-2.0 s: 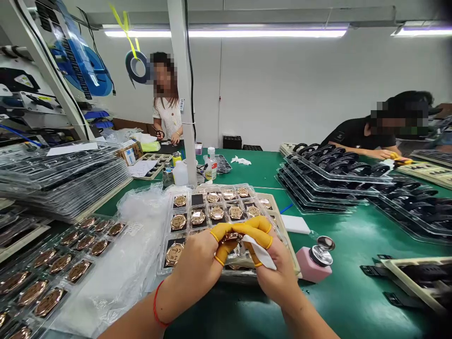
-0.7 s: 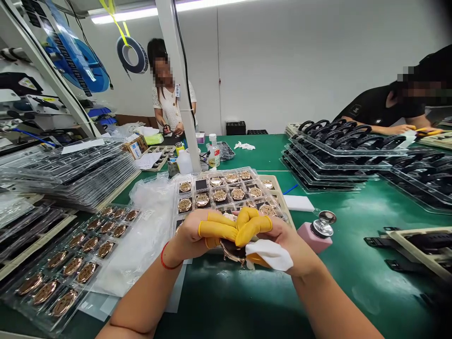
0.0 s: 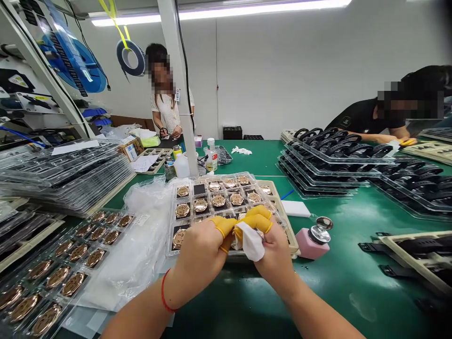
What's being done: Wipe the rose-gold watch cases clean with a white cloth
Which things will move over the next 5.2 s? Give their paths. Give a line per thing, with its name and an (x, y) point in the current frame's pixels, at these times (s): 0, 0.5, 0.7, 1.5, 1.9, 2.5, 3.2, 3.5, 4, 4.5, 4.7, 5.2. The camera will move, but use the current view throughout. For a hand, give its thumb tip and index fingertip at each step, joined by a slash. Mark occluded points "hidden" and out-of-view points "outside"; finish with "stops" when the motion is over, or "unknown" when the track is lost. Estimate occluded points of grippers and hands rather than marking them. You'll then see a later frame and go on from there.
white cloth: (251, 242) (273, 237) (273, 237) (256, 237) (267, 248) (259, 251) (251, 255) (267, 268) (276, 259) (279, 226) (279, 216) (259, 227)
rose-gold watch case: (237, 234) (238, 231) (238, 228) (239, 233) (241, 233) (237, 234) (232, 243) (233, 258) (235, 245) (244, 222) (236, 219) (235, 218)
left hand: (224, 233)/(233, 236) (242, 233)/(247, 226) (242, 232)/(243, 230) (231, 239)/(238, 237) (239, 239)/(246, 230) (230, 234)/(227, 241) (226, 234)/(231, 232) (226, 248)/(240, 245) (234, 243)/(245, 236) (242, 239)/(239, 256) (233, 222)/(234, 243) (229, 217)/(229, 208)
right hand: (237, 226)/(241, 235) (255, 230)/(237, 227) (255, 231)/(236, 224) (247, 229)/(238, 227) (249, 233)/(239, 219) (244, 237)/(227, 230) (229, 247)/(234, 247) (241, 261)/(234, 258) (249, 247)/(234, 240) unknown

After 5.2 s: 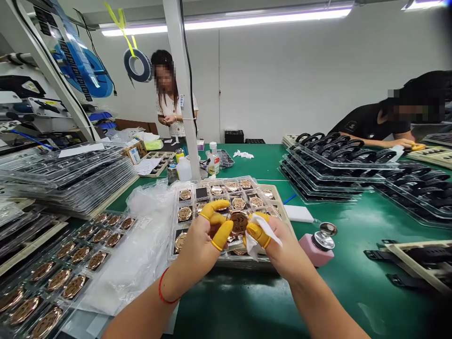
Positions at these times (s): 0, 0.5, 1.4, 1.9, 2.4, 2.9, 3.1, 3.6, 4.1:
white cloth: (263, 232) (264, 226) (255, 239) (260, 242) (272, 225) (250, 225) (252, 223) (276, 210) (281, 214)
rose-gold watch case: (238, 222) (231, 213) (234, 222) (234, 220) (232, 220) (237, 234) (234, 231) (200, 188) (201, 191)
left hand: (232, 221)/(232, 212) (229, 210)/(227, 200) (242, 243)/(238, 211) (243, 237)/(237, 206) (238, 238)/(235, 205) (247, 245)/(249, 221) (246, 248)/(249, 218) (201, 189)/(203, 184) (190, 187)/(188, 184)
right hand: (248, 227)/(251, 240) (249, 219)/(243, 209) (234, 238)/(231, 242) (234, 238)/(226, 234) (254, 222)/(251, 215) (233, 230)/(233, 221) (240, 223)/(240, 228) (270, 203)/(264, 194) (271, 203)/(265, 196)

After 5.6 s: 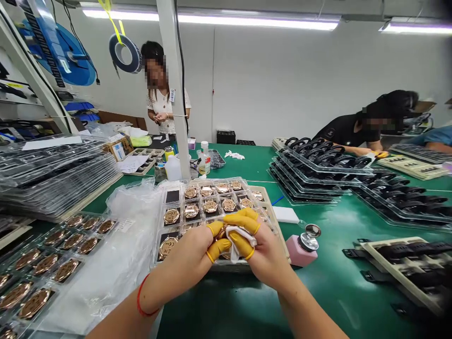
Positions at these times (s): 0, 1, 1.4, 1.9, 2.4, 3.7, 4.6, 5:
white cloth: (239, 241) (255, 235) (243, 237) (252, 238) (260, 225) (252, 237) (247, 227) (263, 241)
rose-gold watch case: (225, 232) (234, 233) (224, 228) (238, 239) (235, 238) (231, 230) (236, 234) (229, 230)
left hand: (224, 239)/(227, 245) (230, 240)/(241, 231) (225, 235)/(235, 225) (229, 245)/(239, 241) (242, 242)/(243, 250) (226, 235)/(236, 226) (222, 238)/(234, 238) (230, 232)/(233, 232)
right hand: (232, 233)/(226, 220) (249, 224)/(241, 227) (232, 236)/(223, 223) (235, 228)/(231, 224) (250, 213)/(243, 213) (251, 228)/(246, 221) (233, 224)/(229, 221) (252, 222)/(245, 216)

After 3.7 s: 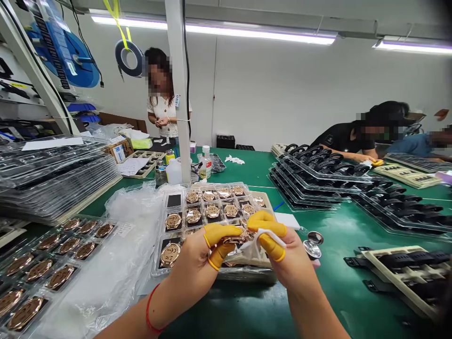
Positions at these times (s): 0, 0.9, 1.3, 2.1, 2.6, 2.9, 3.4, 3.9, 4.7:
white cloth: (258, 245) (252, 235) (269, 249) (257, 248) (245, 239) (246, 245) (243, 263) (261, 279) (252, 263)
rose-gold watch case: (237, 237) (241, 241) (234, 238) (231, 240) (228, 236) (232, 241) (229, 252) (230, 266) (237, 255)
left hand: (231, 243)/(241, 233) (226, 246)/(238, 246) (235, 239)/(238, 239) (242, 242)/(238, 244) (230, 247)/(233, 241) (221, 240)/(230, 235) (224, 246)/(234, 240) (228, 261)/(242, 255) unknown
right hand: (257, 236)/(251, 228) (238, 231)/(233, 228) (257, 230)/(250, 223) (250, 225)/(240, 215) (232, 239)/(229, 228) (235, 241)/(229, 239) (224, 260)/(233, 253) (238, 288)/(240, 265) (235, 258)/(247, 264)

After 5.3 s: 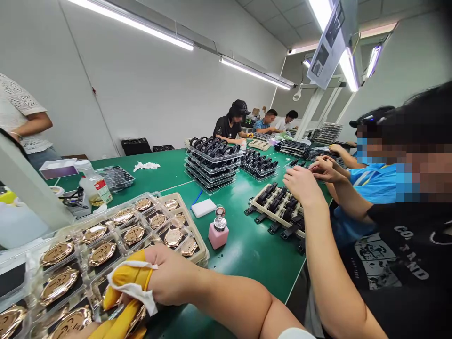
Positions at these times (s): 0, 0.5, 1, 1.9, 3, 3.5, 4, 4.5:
white cloth: (138, 287) (123, 301) (135, 283) (143, 263) (126, 308) (130, 307) outside outside
rose-gold watch case: (134, 315) (99, 295) (110, 294) (124, 280) (97, 314) (99, 323) outside outside
right hand: (99, 314)/(100, 301) (87, 320)/(87, 302) (97, 292)/(118, 288) (114, 274)/(125, 277) (114, 304)/(79, 321) (99, 318)/(91, 324) outside outside

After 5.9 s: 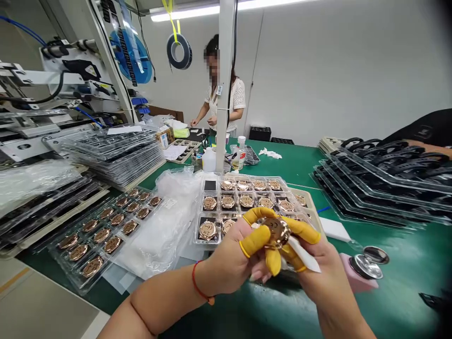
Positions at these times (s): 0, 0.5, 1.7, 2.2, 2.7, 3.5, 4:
white cloth: (302, 254) (381, 241) (279, 244) (251, 267) (243, 274) (235, 290) hidden
rose-gold watch case: (227, 185) (227, 185) (174, 201) (137, 224) (130, 231) (122, 247) (107, 258)
rose-gold watch case: (274, 232) (213, 184) (141, 207) (87, 237) (78, 247) (68, 265) (54, 276)
clear plastic tray of watch cases: (246, 206) (246, 206) (201, 244) (162, 276) (155, 285) (145, 302) (125, 307)
left hand: (265, 226)/(273, 219) (215, 183)/(216, 179) (128, 239)/(134, 227) (66, 281)/(84, 250) (57, 294)/(74, 261) (44, 316)/(63, 282) (24, 334)/(34, 315)
right hand: (278, 242)/(274, 224) (373, 225)/(368, 214) (283, 250)/(280, 256) (249, 270)/(253, 279) (237, 274)/(233, 274) (226, 289)/(224, 296) unknown

